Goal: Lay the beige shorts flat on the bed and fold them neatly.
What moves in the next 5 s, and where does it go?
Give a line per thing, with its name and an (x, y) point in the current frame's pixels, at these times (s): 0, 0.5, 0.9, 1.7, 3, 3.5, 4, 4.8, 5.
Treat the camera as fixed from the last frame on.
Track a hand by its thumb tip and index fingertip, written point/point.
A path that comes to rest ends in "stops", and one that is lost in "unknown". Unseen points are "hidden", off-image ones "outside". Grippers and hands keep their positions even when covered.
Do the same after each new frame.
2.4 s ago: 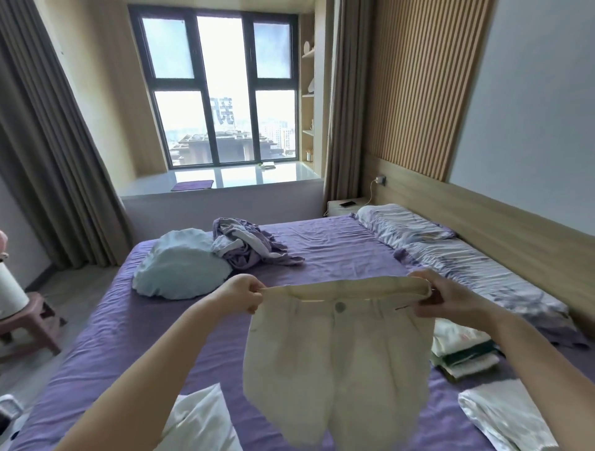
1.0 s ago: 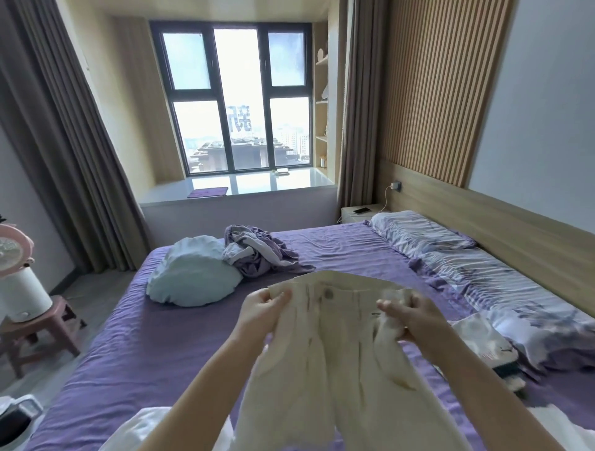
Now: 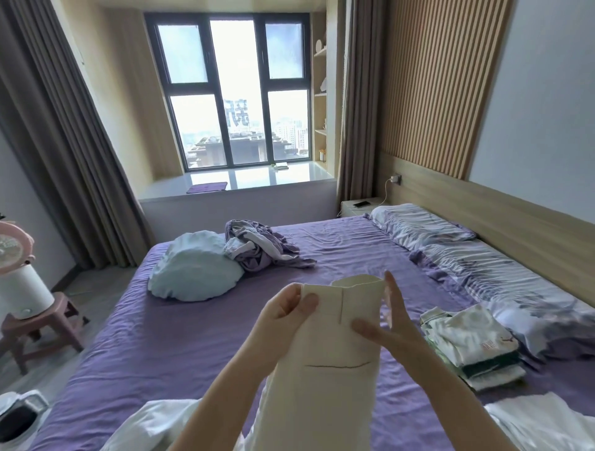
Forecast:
beige shorts: (324, 367) (330, 398) (341, 390) (347, 418) outside outside (339, 449) (346, 449) outside
left hand: (316, 295)/(317, 306) (298, 334)/(290, 346) (314, 316)/(313, 328) (331, 447)/(334, 447) outside (289, 427)/(279, 414) (393, 410)/(381, 409) (387, 419)/(381, 406) (387, 418)/(377, 400)
right hand: (350, 321)/(380, 269) (349, 362)/(351, 342) (359, 327)/(360, 330) outside outside/(367, 434) (366, 437)/(366, 414) (407, 414)/(400, 398) (398, 424)/(402, 436) (395, 425)/(411, 437)

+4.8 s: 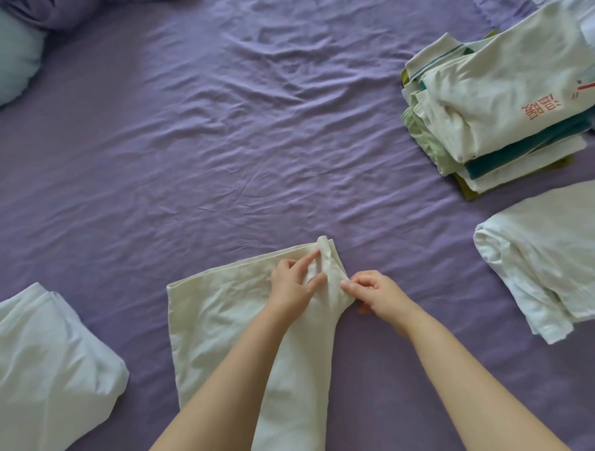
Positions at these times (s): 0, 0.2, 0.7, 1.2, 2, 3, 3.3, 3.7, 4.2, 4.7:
beige shorts: (251, 335) (249, 334) (265, 346) (252, 398) (235, 450) (182, 398) (226, 342) (231, 332) (238, 348) (294, 447)
left hand: (323, 271)/(317, 248) (324, 265)/(312, 238) (283, 330)/(273, 300) (258, 372)/(242, 331) outside (200, 319)/(186, 313) (195, 297)/(193, 297) (202, 312)/(159, 306) (195, 325)/(191, 335) (215, 375)/(217, 378)
right hand: (338, 282)/(344, 297) (335, 275)/(358, 293) (305, 314)/(308, 286) (271, 357)/(278, 320) outside (208, 308)/(205, 294) (244, 268)/(229, 237) (247, 303)/(260, 269) (281, 331)/(340, 298) (381, 361)/(437, 298)

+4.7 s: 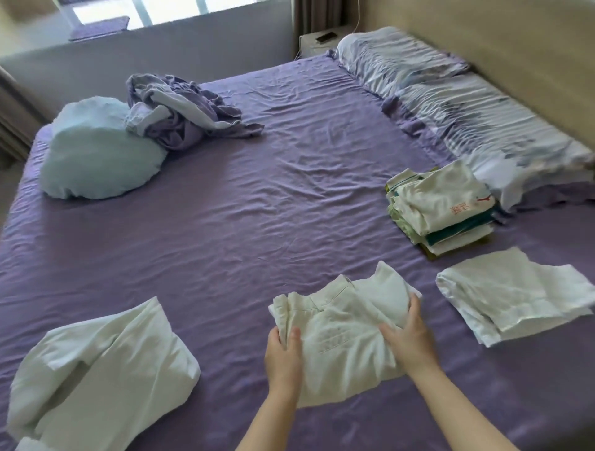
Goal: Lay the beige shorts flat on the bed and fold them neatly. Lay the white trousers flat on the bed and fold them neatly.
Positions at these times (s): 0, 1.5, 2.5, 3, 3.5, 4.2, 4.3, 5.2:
beige shorts: (344, 337) (510, 291) (471, 284) stops
white trousers: (100, 377) (100, 377) (100, 377) (100, 377) (100, 377) (96, 372) (99, 364) (119, 346)
left hand: (294, 327)/(295, 330) (510, 313)/(481, 280) outside outside outside outside outside (2, 394)/(0, 394)
right hand: (381, 323)/(407, 291) (520, 304)/(519, 277) outside outside outside outside outside outside/(14, 323)

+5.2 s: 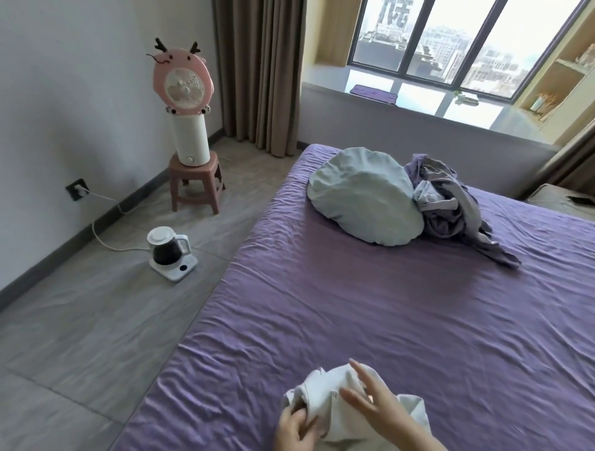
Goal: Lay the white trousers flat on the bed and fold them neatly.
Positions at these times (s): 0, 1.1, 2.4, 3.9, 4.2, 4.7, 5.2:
white trousers: (349, 414) outside outside outside outside outside outside

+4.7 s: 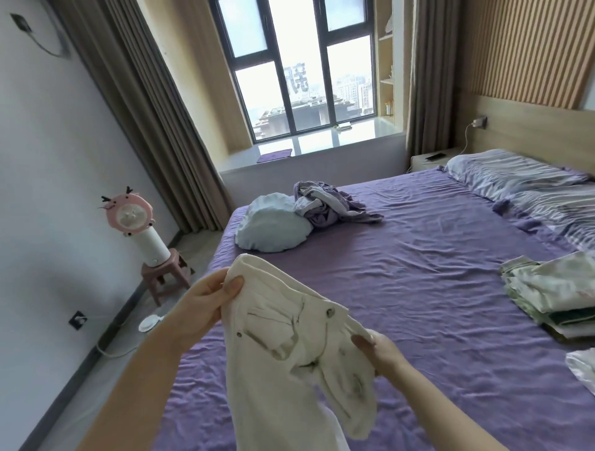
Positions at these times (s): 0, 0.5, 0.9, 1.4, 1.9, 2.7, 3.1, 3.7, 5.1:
white trousers: (288, 363) (292, 337) (320, 308) (345, 408) (343, 431) (340, 435) (340, 438) (342, 442) (335, 431)
left hand: (239, 280)/(253, 277) (210, 261)/(218, 269) (233, 231)/(240, 233) (276, 373)/(272, 387) (288, 389)/(283, 387) (325, 423)/(328, 409) (357, 426)/(358, 423) (348, 429)/(350, 433) (333, 382)/(329, 394)
right hand: (347, 333)/(348, 339) (387, 296)/(359, 275) (398, 222)/(409, 222) (392, 353)/(401, 359) (376, 368)/(374, 361) (351, 411)/(358, 397) (363, 429)/(363, 428) (357, 429)/(389, 419) (346, 386)/(344, 379)

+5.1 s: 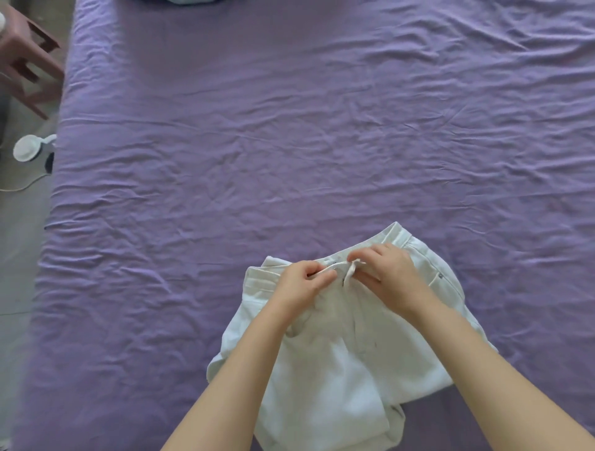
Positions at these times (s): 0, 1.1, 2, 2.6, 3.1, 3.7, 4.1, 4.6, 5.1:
white trousers: (339, 344) outside outside hidden hidden hidden hidden hidden outside
left hand: (335, 270)/(327, 286) outside (234, 450)/(118, 362) unknown
right hand: (355, 270)/(351, 260) (501, 450)/outside unknown

